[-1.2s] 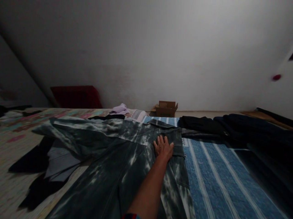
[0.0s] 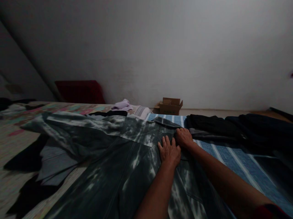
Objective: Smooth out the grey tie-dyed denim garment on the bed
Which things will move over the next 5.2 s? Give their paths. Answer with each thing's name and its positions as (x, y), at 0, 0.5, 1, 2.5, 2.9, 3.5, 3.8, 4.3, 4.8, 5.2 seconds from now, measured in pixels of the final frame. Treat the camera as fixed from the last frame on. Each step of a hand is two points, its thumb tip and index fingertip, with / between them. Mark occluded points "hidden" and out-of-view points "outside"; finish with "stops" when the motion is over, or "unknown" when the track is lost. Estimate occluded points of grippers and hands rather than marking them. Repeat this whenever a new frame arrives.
left hand: (179, 146)/(173, 139) (180, 146)/(174, 139) (180, 146)/(173, 139) (172, 133)/(171, 133) (173, 133)/(173, 132) (173, 133)/(171, 133) (173, 133)/(169, 132) (173, 133)/(168, 132) (172, 133)/(171, 131) (171, 134)/(171, 133)

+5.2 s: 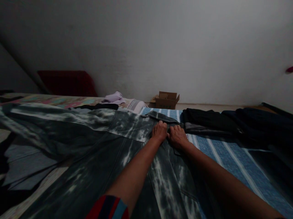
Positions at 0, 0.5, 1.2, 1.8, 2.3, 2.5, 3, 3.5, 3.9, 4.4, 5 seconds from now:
grey tie-dyed denim garment: (126, 160) (126, 160) (125, 160) (124, 163) (124, 166) stops
left hand: (165, 129)/(165, 128) (166, 130)/(167, 129) (169, 137)/(164, 133) (182, 172)/(171, 154) (186, 190)/(174, 166) (185, 191)/(175, 166) (185, 192)/(175, 168) stops

